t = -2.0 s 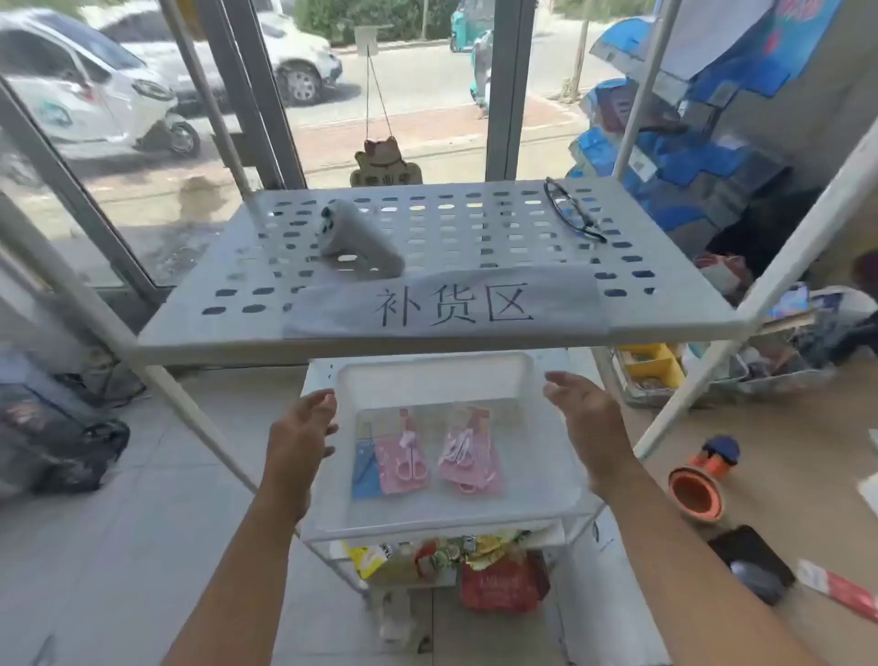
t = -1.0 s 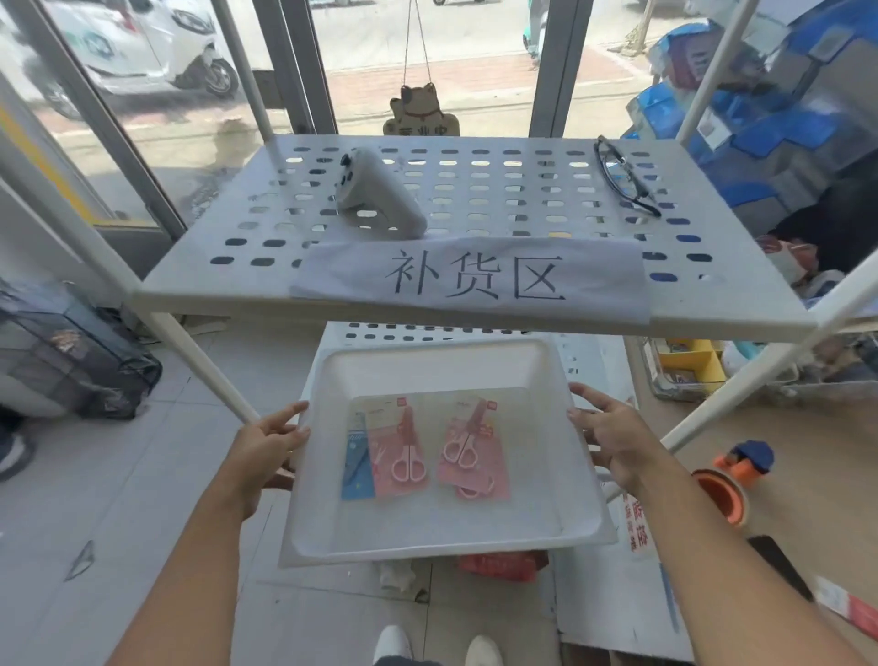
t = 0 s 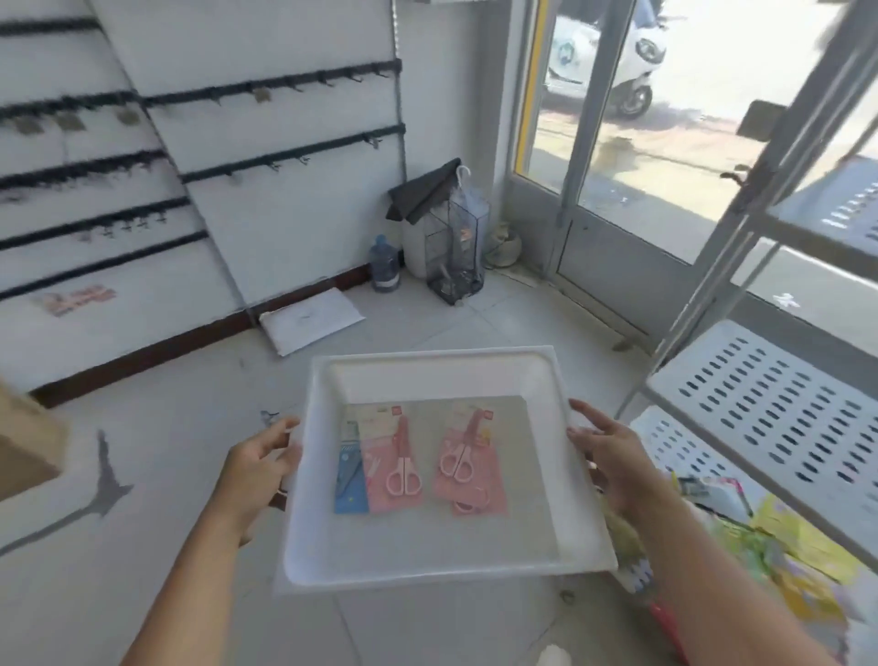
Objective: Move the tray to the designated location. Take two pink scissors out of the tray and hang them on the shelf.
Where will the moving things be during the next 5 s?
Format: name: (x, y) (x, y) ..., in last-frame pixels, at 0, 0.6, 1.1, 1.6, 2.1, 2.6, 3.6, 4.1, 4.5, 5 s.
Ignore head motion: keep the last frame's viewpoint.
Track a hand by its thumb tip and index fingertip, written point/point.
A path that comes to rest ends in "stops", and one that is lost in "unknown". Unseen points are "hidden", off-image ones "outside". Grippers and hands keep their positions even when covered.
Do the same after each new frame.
white plastic tray: (442, 467) (169, 412) outside outside outside outside outside outside outside outside
pink scissors pack: (391, 457) (391, 457) (391, 457) (391, 457) (391, 457) (391, 457) (391, 457) (391, 457) outside outside
pink scissors pack: (464, 452) (464, 452) (464, 452) (464, 452) (464, 452) (464, 452) (464, 452) (464, 452) outside outside
left hand: (299, 440)/(300, 413) outside outside outside outside outside outside outside outside outside
right hand: (568, 433)/(561, 403) (282, 338)/(269, 319) (86, 294)/(67, 284) outside outside outside outside outside outside outside

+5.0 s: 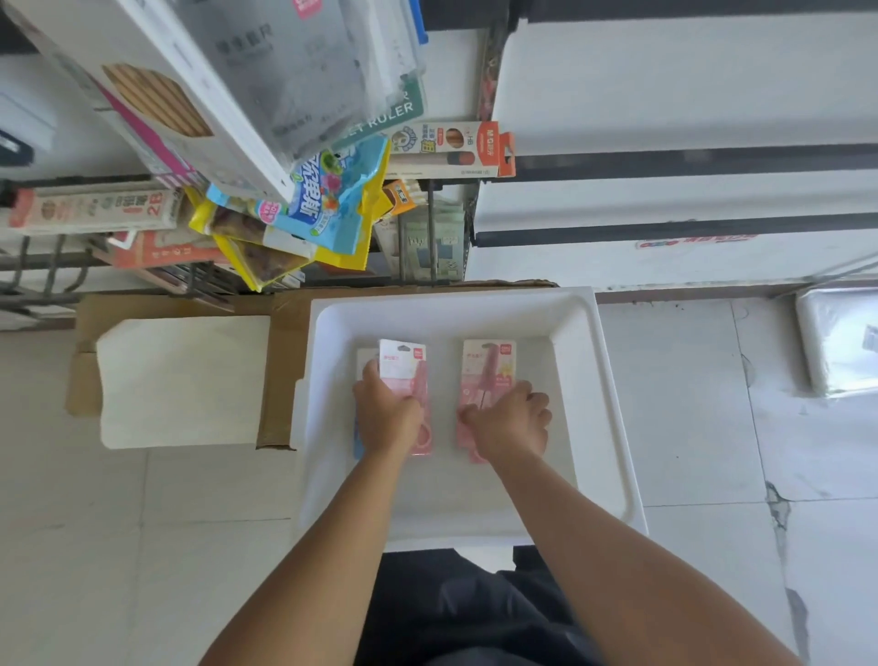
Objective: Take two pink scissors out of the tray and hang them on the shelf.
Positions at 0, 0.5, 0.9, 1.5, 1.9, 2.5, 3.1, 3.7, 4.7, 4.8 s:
pink scissors pack: (406, 390) (421, 406) (427, 295) hidden hidden hidden hidden hidden hidden hidden
pink scissors pack: (487, 389) (508, 381) (569, 289) hidden hidden hidden hidden hidden hidden hidden
left hand: (412, 385)/(384, 360) (413, 402)/(415, 380) (400, 319)/(412, 270) unknown
right hand: (465, 409)/(511, 397) (512, 419)/(519, 382) (582, 365)/(596, 332) unknown

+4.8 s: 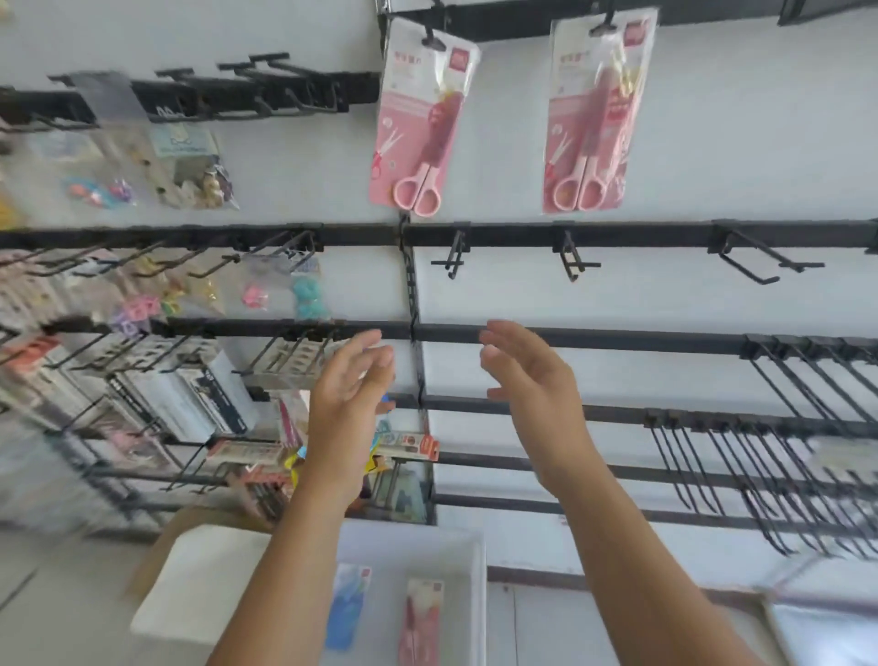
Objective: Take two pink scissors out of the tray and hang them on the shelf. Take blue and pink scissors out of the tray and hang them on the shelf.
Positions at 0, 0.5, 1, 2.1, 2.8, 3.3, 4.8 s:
pink scissors pack: (421, 622) (421, 622) (421, 622) (421, 609) (422, 588) (392, 496) outside
blue scissors pack: (347, 607) (347, 607) (347, 607) (365, 596) (359, 585) (330, 487) (742, 305)
left hand: (388, 352)/(386, 333) (317, 424)/(327, 412) (328, 506)/(334, 498) (375, 618)/(353, 583) (362, 588)/(359, 569) (334, 492)/(333, 469) (701, 280)/(715, 248)
right hand: (488, 350)/(487, 324) (375, 422)/(381, 403) (379, 503)/(385, 495) (412, 634)/(441, 626) (413, 611)/(438, 583) (400, 489)/(402, 494) outside

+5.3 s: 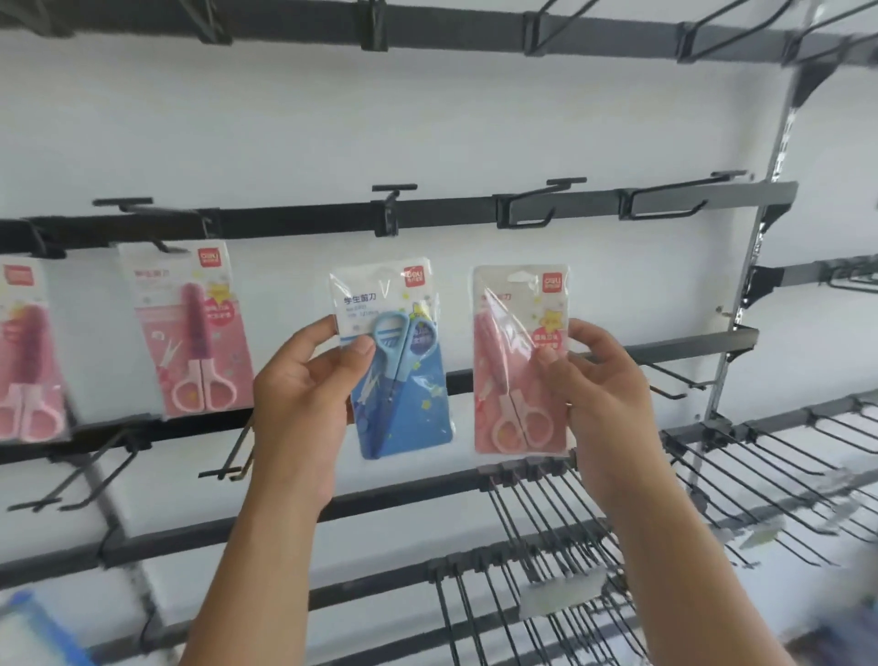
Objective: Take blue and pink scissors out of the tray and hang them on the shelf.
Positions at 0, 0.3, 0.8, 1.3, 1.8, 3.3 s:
pink scissors pack: (520, 360) (549, 324) (540, 320) (544, 318) (563, 284) (565, 286)
blue scissors pack: (394, 360) (429, 318) (419, 304) (410, 312) (408, 311) (421, 305)
left hand: (365, 340)/(361, 315) (393, 304)/(390, 278) (384, 278)/(360, 233) (378, 292)/(351, 245) (375, 292)/(351, 248) (406, 382)/(409, 364)
right hand: (541, 351)/(546, 330) (570, 311)/(567, 298) (558, 306)/(561, 291) (562, 303)/(564, 290) (584, 264)/(583, 254) (572, 345)/(568, 309)

